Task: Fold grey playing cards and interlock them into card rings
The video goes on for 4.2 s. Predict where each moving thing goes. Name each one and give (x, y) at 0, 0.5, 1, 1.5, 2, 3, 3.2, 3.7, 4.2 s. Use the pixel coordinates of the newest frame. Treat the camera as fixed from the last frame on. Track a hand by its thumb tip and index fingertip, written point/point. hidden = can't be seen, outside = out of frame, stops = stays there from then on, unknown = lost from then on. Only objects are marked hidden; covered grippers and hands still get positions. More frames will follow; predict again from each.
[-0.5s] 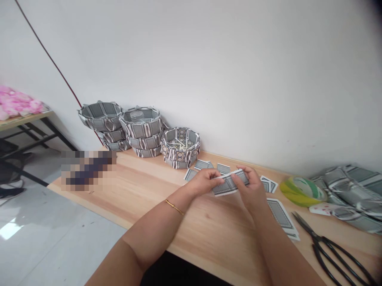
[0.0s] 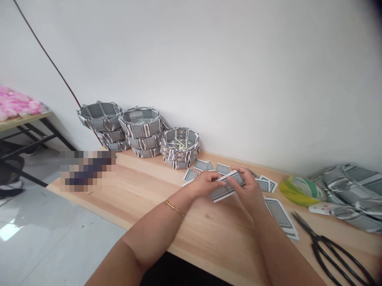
grey interlocked playing card strip: (227, 186) (223, 173) (223, 171) (222, 172) (210, 170) (207, 170) (207, 171) (209, 168) (214, 171)
folded grey playing card: hidden hidden hidden hidden hidden hidden (243, 178) (235, 175) (232, 179)
left hand: (228, 183)/(223, 187) (221, 170)/(219, 174) (220, 170)/(220, 173) (222, 174)/(222, 174) (216, 166)/(219, 165) (215, 167)/(217, 165) (216, 168)/(217, 166) (221, 173)/(221, 165) (226, 179)/(227, 175)
right hand: (229, 177)/(231, 168) (230, 175)/(228, 177) (228, 177)/(228, 181) (225, 180)/(222, 179) (229, 176)/(227, 176) (222, 181)/(222, 176) (237, 176)/(243, 171) (233, 176)/(232, 172) (240, 174)/(236, 165)

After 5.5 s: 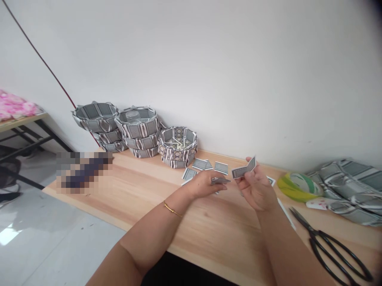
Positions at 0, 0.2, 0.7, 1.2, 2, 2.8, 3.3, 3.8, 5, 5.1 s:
grey interlocked playing card strip: (220, 180) (221, 181) (221, 180) (222, 179) (220, 179) (219, 177) (221, 171) (223, 172) (208, 163) (208, 163)
folded grey playing card: (244, 168) (243, 171) (240, 172) (235, 174) (230, 176) (228, 173) (242, 165) (238, 165) (210, 151) (209, 151)
folded grey playing card: (213, 187) (213, 187) (213, 187) (213, 187) (213, 187) (213, 187) (213, 187) (213, 187) (220, 186) (225, 182)
left hand: (228, 188)/(230, 181) (227, 189)/(231, 181) (226, 189)/(229, 181) (223, 189)/(227, 179) (223, 186)/(224, 182) (222, 186)/(223, 176) (219, 176)/(219, 170) (220, 174)/(224, 163) (211, 167)/(207, 163) (211, 167)/(208, 160)
right hand: (246, 170)/(244, 159) (244, 173)/(241, 163) (240, 176)/(241, 169) (234, 179)/(235, 170) (228, 179)/(229, 175) (224, 181)/(223, 175) (239, 171)/(239, 169) (234, 172)/(233, 169) (218, 192)/(216, 174) (220, 187)/(222, 172)

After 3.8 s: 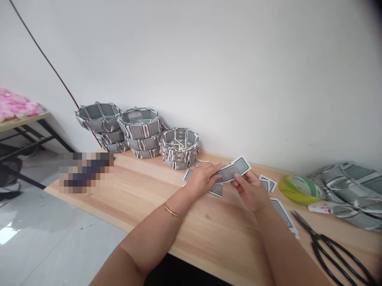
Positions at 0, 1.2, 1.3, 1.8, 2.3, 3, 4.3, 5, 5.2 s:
grey interlocked playing card strip: (225, 174) (210, 164) (210, 165) (214, 170) (223, 184) (226, 189) stops
folded grey playing card: (240, 167) (211, 152) (211, 153) (216, 162) (228, 178) (232, 183) hidden hidden hidden
folded grey playing card: (216, 190) (222, 187) (226, 184) (245, 172) (248, 172) (247, 173) (242, 175) stops
left hand: (222, 176)/(225, 165) (213, 169)/(208, 164) (213, 169)/(209, 162) (220, 172)/(221, 169) (231, 185)/(232, 189) (234, 190)/(233, 197) (233, 191)/(230, 198) stops
right hand: (236, 174)/(235, 171) (220, 194)/(218, 175) (222, 189)/(223, 174) (245, 171)/(245, 165) (251, 170)/(251, 166) (249, 168)/(249, 161) (248, 171)/(246, 164) stops

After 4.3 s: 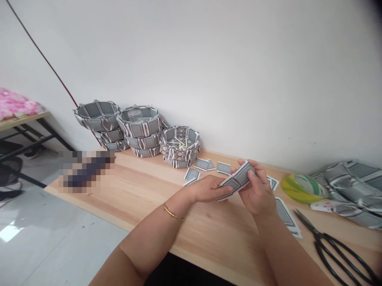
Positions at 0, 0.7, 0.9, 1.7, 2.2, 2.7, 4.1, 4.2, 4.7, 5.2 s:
grey interlocked playing card strip: (228, 187) (227, 186) (226, 187) (228, 194) (228, 194) (226, 193) (228, 187) (228, 187) (231, 181) (230, 169)
folded grey playing card: (244, 174) (244, 174) (244, 174) (248, 186) (245, 187) (239, 186) (240, 183) (239, 183) (243, 176) (247, 165)
left hand: (234, 190)/(231, 197) (234, 188)/(229, 197) (233, 189)/(229, 197) (235, 196)/(225, 203) (235, 197)/(232, 200) unknown
right hand: (250, 170)/(248, 163) (250, 172)/(250, 164) (250, 172)/(249, 165) (264, 174)/(251, 175) (258, 175)/(247, 176) (248, 176)/(239, 176) (249, 172)/(243, 172) (248, 172)/(242, 173) (243, 173)/(237, 169) (240, 170)/(242, 170)

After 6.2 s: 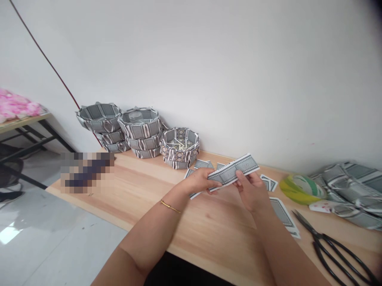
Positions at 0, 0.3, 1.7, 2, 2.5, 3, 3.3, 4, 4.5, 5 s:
left hand: (223, 186)/(222, 184) (226, 182)/(223, 184) (213, 160)/(213, 161) (213, 160)/(213, 162) (217, 168)/(214, 163) (218, 168)/(212, 163) (216, 169)/(211, 164) (216, 173)/(215, 170) (206, 169)/(213, 165) (216, 172)/(216, 161)

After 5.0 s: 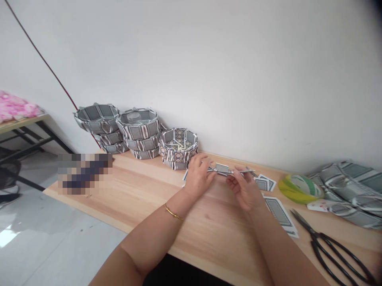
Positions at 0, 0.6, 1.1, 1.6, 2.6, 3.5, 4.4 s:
grey interlocked playing card strip: (229, 172) (226, 175) (228, 177) (230, 178) (227, 173) (217, 174) (218, 183)
folded grey playing card: (245, 171) (235, 173) (236, 176) (238, 178) (236, 159) (218, 157) (225, 167)
left hand: (215, 172)/(215, 161) (221, 177)/(230, 174) unknown
right hand: (234, 171)/(237, 168) (224, 177)/(220, 172) unknown

